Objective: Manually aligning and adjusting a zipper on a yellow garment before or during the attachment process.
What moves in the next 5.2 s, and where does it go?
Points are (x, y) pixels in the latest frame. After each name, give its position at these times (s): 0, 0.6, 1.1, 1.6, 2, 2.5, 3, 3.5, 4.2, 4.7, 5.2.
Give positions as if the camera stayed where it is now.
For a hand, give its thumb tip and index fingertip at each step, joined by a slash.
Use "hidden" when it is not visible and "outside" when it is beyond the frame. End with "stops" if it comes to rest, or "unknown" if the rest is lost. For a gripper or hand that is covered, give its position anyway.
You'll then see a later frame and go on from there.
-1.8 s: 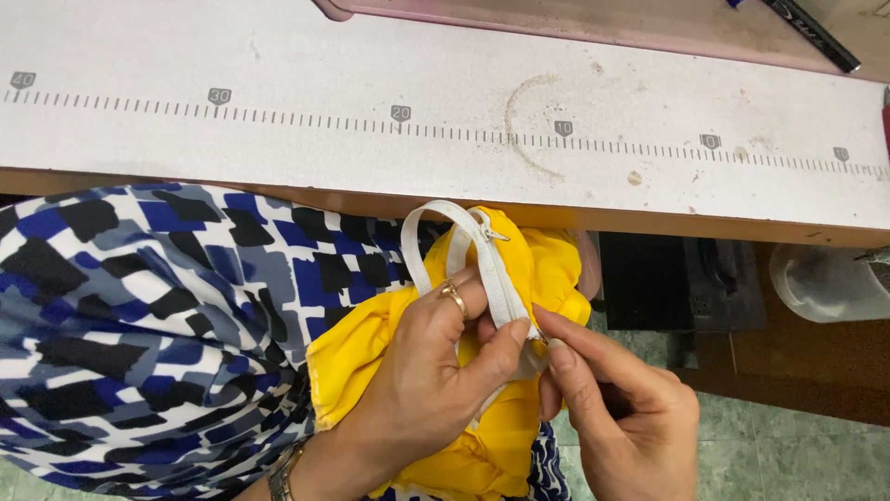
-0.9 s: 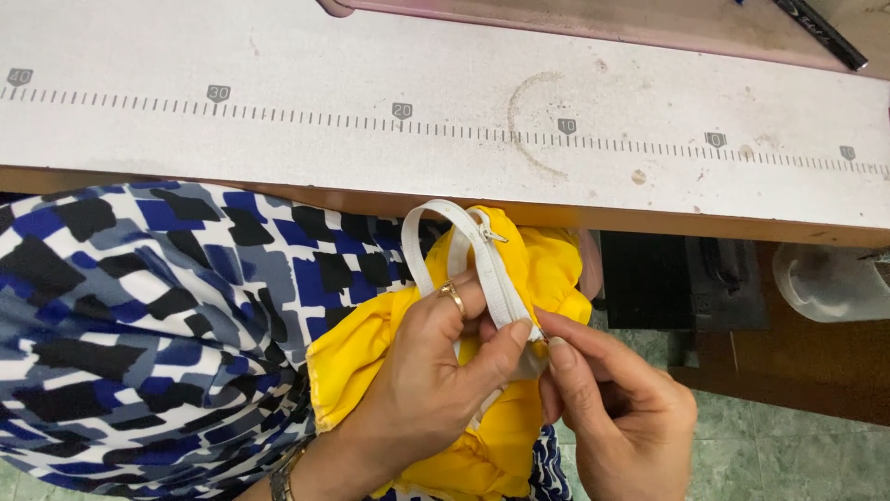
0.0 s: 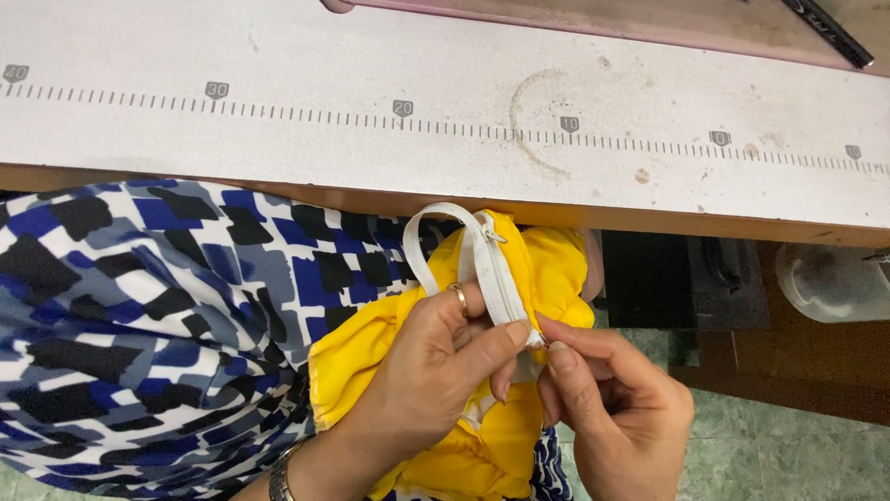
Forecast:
blue-handled seam ripper: hidden hidden hidden hidden (608, 356) (605, 347) (566, 348) (560, 344) stops
left hand: (527, 324)/(539, 327) (526, 324)/(537, 340) (531, 330)/(545, 346) (534, 326)/(533, 323) (532, 331)/(524, 334) (533, 331)/(503, 356) (531, 323)/(496, 346) (527, 323)/(516, 340) (525, 323)/(508, 342) stops
right hand: (555, 351)/(542, 331) (553, 353)/(541, 334) (550, 348)/(549, 351) (570, 320)/(559, 282) (554, 330)/(566, 332) (557, 323)/(559, 343) (606, 351)/(572, 320) (557, 351)/(541, 318) stops

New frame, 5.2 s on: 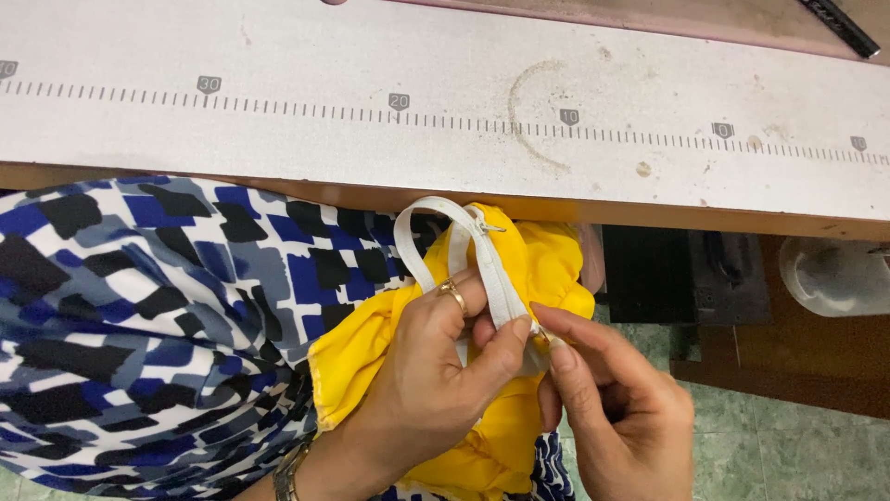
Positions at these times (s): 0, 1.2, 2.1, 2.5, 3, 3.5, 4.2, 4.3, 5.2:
left hand: (528, 318)/(506, 339) (532, 320)/(506, 345) (530, 325)/(507, 343) (531, 325)/(502, 347) (531, 325)/(512, 344) (532, 325)/(509, 347) (534, 333)/(517, 348) stops
right hand: (554, 351)/(539, 315) (556, 355)/(545, 315) (555, 355)/(541, 318) (555, 355)/(542, 318) (559, 353)/(545, 317) (567, 346)/(548, 316) (557, 351)/(542, 325) (558, 352)/(542, 325) (557, 355)/(542, 334)

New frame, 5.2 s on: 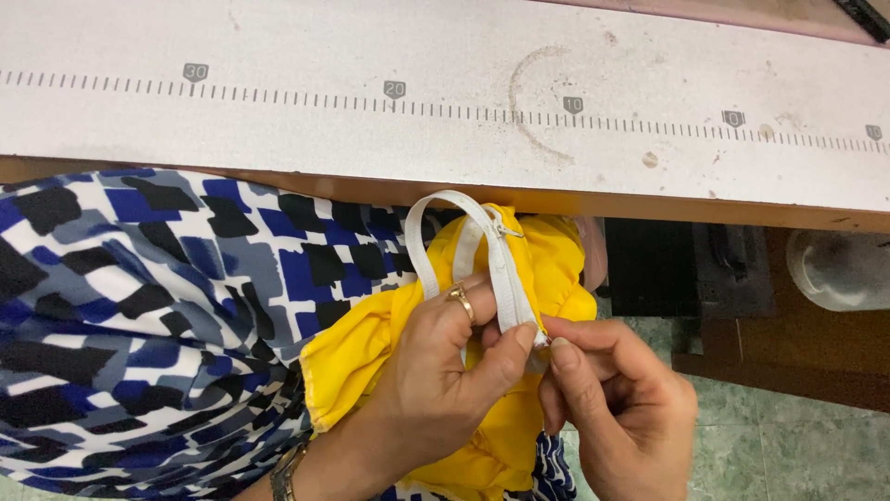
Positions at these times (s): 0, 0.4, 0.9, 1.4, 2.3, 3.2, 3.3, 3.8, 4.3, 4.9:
blue-handled seam ripper: hidden hidden hidden hidden hidden (605, 353) (608, 353) (606, 357) (572, 345) (566, 343)
left hand: (533, 323)/(524, 348) (530, 322)/(511, 354) (532, 321)/(523, 350) (541, 332)/(540, 358) (547, 353)/(528, 374) (534, 336)/(490, 368) (532, 332)/(486, 360) (540, 330)/(494, 355) (536, 318)/(510, 344) (534, 322)/(504, 347)
right hand: (560, 353)/(544, 331) (560, 351)/(544, 332) (561, 346)/(546, 338) (561, 340)/(557, 352) (565, 317)/(573, 368) (561, 327)/(573, 326) (561, 326)/(573, 324) (559, 328)/(561, 332) (572, 355)/(551, 314) (564, 355)/(551, 318)

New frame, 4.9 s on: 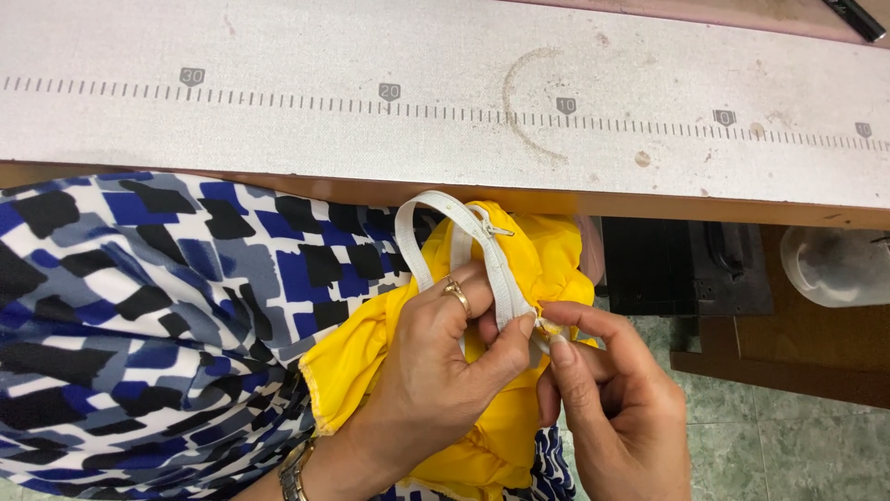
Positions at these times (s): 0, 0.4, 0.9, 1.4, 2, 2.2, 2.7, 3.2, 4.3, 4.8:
blue-handled seam ripper: (560, 337) (557, 333) (555, 331) (570, 347) (591, 369) (598, 373) hidden hidden hidden (591, 348)
left hand: (527, 315)/(499, 340) (526, 313)/(501, 339) (528, 312)/(525, 326) (530, 319)/(535, 326) (526, 321)/(493, 344) (524, 320)/(496, 341) (524, 320)/(506, 339) (539, 314)/(541, 323) (541, 333)/(545, 350) (512, 320)/(472, 341)
right hand: (558, 348)/(545, 313) (551, 342)/(540, 314) (555, 340)/(546, 317) (546, 334)/(545, 340) (540, 345)/(543, 295) (550, 347)/(555, 296) (549, 341)/(532, 307) (546, 342)/(535, 315) (559, 303)/(540, 318) (530, 325)/(539, 281)

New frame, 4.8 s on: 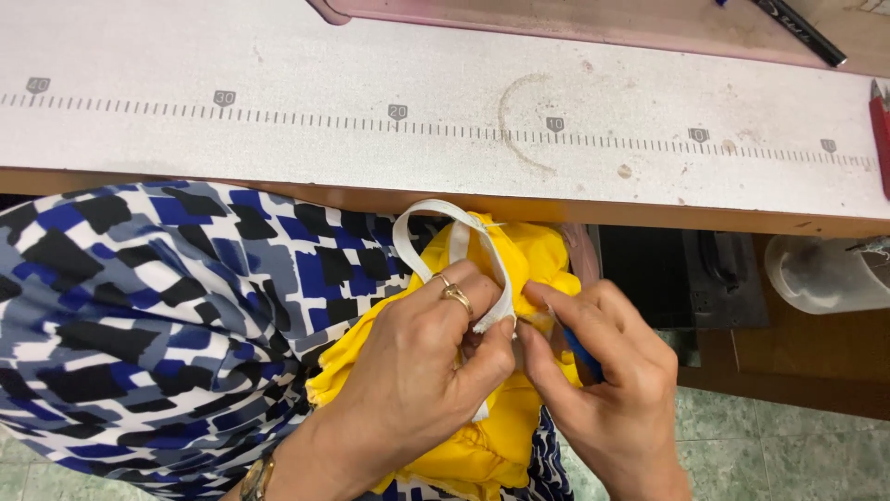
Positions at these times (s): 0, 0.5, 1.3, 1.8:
yellow garment with white zipper: (473, 348) (470, 370) (475, 399) (486, 392)
blue-handled seam ripper: (580, 348) (579, 368) (587, 320) (643, 325)
left hand: (507, 322)/(470, 341) (544, 343)/(490, 337) (488, 314)/(475, 398) (495, 345)/(484, 382)
right hand: (523, 327)/(532, 286) (532, 344)/(534, 348) (566, 338)/(568, 362) (612, 348)/(617, 365)

